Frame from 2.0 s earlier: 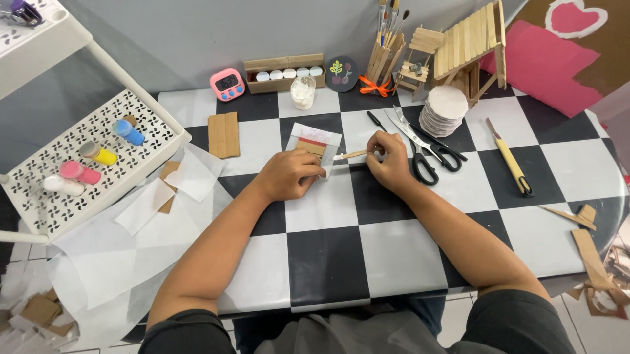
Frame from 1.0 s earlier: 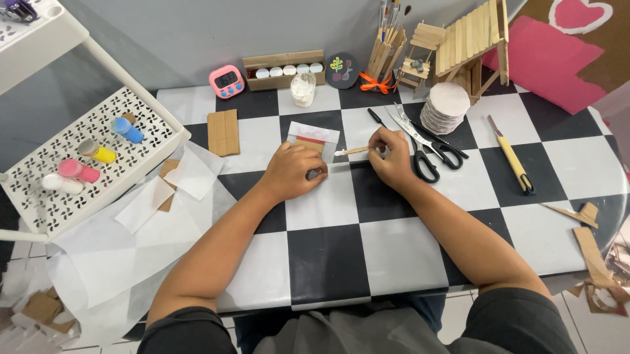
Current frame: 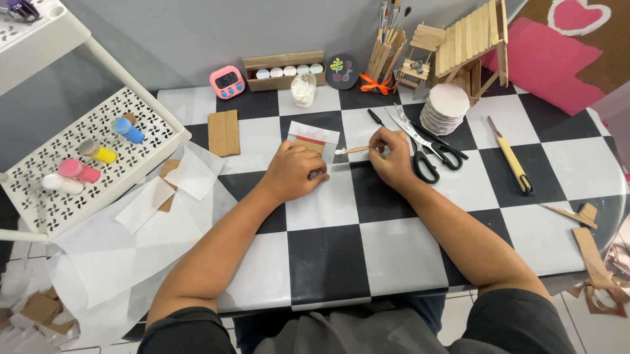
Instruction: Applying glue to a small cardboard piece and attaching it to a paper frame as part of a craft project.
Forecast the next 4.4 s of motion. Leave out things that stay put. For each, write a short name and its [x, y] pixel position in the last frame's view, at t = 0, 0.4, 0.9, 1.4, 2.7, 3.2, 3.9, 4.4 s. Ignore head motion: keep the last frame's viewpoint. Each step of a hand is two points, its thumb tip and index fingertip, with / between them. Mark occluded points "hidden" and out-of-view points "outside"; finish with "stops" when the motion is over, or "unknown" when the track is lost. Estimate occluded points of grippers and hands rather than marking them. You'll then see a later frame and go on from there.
cardboard piece framed in white paper: [313, 146] [313, 145] [313, 144] [317, 163] [320, 175] [321, 175] [319, 178] [316, 177]
left hand: [325, 176]/[323, 172] [326, 175]/[323, 170] [326, 175]/[320, 170] [324, 165]/[317, 161] [323, 152]/[321, 147] [321, 150]/[323, 141] [322, 154]/[323, 147] [316, 149]/[318, 146]
right hand: [372, 152]/[371, 149] [372, 151]/[371, 148] [372, 152]/[370, 149] [373, 147]/[371, 143] [368, 146]/[366, 144] [367, 147]/[364, 145] [370, 148]/[368, 147] [360, 152]/[355, 152]

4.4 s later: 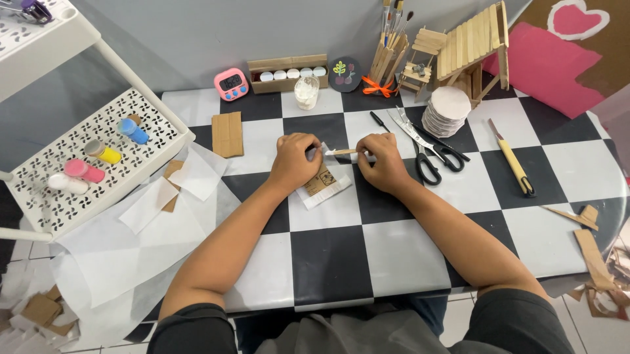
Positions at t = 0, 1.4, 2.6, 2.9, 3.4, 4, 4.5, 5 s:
cardboard piece framed in white paper: [319, 179] [319, 179] [319, 179] [319, 179] [321, 178] [320, 159] [320, 137] [334, 147]
wooden glue stick: [348, 151] [347, 149] [344, 153] [344, 153] [354, 139] [329, 80] [315, 91] [315, 91]
left hand: [319, 151]/[321, 148] [316, 148]/[318, 147] [317, 148]/[318, 146] [318, 148]/[319, 146] [317, 158]/[314, 144] [315, 141]/[310, 128] [302, 125]/[298, 118] [314, 131]/[313, 133]
right hand: [362, 154]/[357, 154] [364, 152]/[359, 152] [354, 154]/[348, 152] [355, 155]/[349, 153] [369, 145]/[364, 141] [350, 83]/[341, 80] [366, 65]/[355, 61] [342, 140]/[346, 139]

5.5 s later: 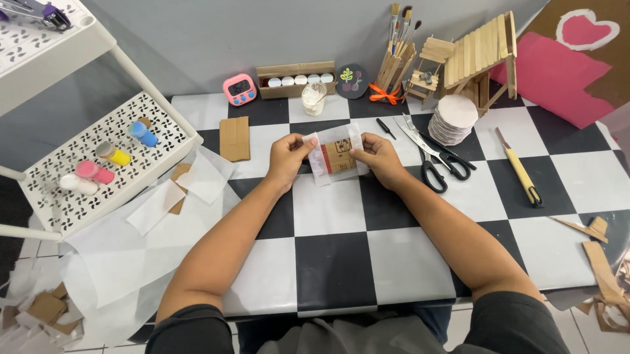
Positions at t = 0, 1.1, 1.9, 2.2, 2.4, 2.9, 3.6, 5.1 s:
left hand: [316, 140]/[312, 140] [318, 149]/[317, 138] [316, 149]/[317, 143] [316, 152]/[316, 144] [317, 153]/[315, 143] [314, 150]/[314, 146] [314, 147]/[312, 143] [326, 158]/[324, 156]
right hand: [343, 148]/[347, 149] [353, 146]/[354, 133] [355, 143]/[354, 138] [357, 142]/[355, 139] [351, 146]/[350, 139] [352, 143]/[352, 140] [353, 149]/[359, 119] [347, 157]/[340, 154]

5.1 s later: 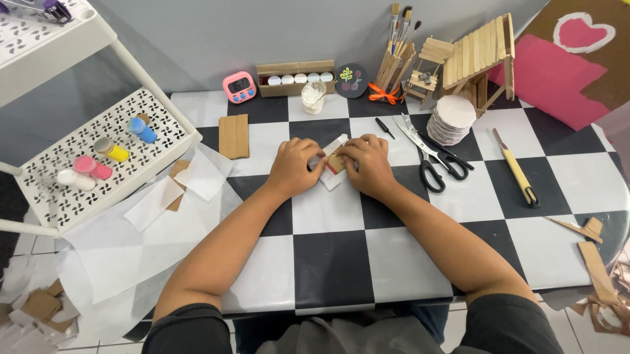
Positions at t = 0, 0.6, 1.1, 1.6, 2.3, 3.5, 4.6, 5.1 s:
cardboard piece framed in white paper: [334, 162] [341, 160] [340, 160] [340, 158] [340, 159] [346, 157] stops
wooden glue stick: [320, 98] [320, 98] [320, 98] [320, 98] [320, 98] [320, 98] [352, 91] [357, 136]
left hand: [325, 158]/[323, 157] [338, 174]/[335, 173] [334, 177]/[338, 173] [309, 152]/[320, 146] [320, 154]/[324, 149] [322, 156]/[328, 148] [319, 158]/[325, 154] [321, 160]/[327, 154]
right hand: [346, 158]/[340, 154] [350, 154]/[339, 154] [348, 162]/[338, 155] [347, 165]/[337, 158] [349, 163]/[338, 159] [358, 148]/[344, 141] [366, 83]/[362, 80] [367, 134]/[366, 129]

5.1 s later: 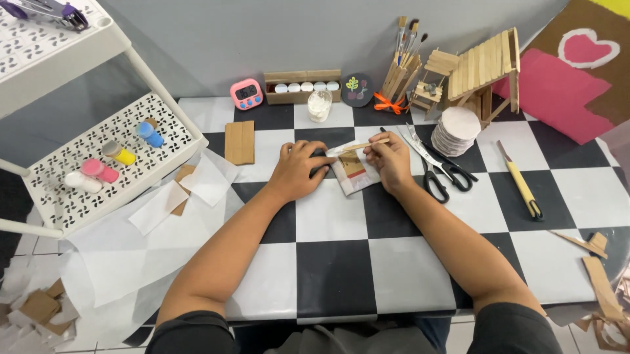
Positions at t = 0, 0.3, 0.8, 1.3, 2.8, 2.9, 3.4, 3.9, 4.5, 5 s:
left hand: [326, 169]/[331, 163] [326, 168]/[332, 164] [326, 169]/[333, 165] [325, 169]/[332, 164] [328, 168]/[336, 163] [328, 168]/[335, 163] [323, 170]/[334, 164] [323, 167]/[334, 163] [311, 157]/[324, 149] [317, 157]/[323, 150]

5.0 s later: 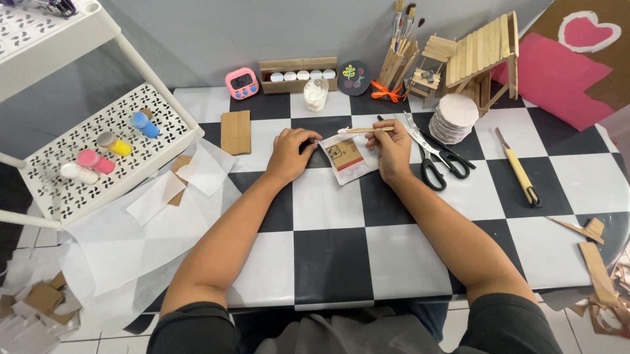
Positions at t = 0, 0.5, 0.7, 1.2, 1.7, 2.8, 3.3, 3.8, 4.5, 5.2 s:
cardboard piece framed in white paper: [346, 156] [351, 162] [353, 164] [342, 166] [330, 185] [328, 191] [327, 189] [327, 189] [327, 189] [331, 149]
wooden glue stick: [366, 130] [373, 132] [380, 129] [373, 127] [368, 135] [359, 145] [362, 143] [358, 144] [357, 144] [363, 114]
left hand: [314, 146]/[321, 139] [325, 153]/[329, 148] [329, 155]/[332, 144] [320, 143]/[321, 130] [325, 150]/[328, 142] [328, 156]/[331, 148] [327, 154]/[330, 145] [329, 155]/[331, 147] [327, 154]/[330, 146] [307, 132]/[304, 129]
right hand: [376, 130]/[375, 125] [384, 131]/[382, 127] [394, 128]/[392, 122] [393, 124]/[387, 122] [390, 127]/[383, 130] [374, 141]/[367, 143] [379, 138]/[371, 142] [374, 138]/[366, 140] [374, 138]/[366, 139] [376, 133]/[369, 120]

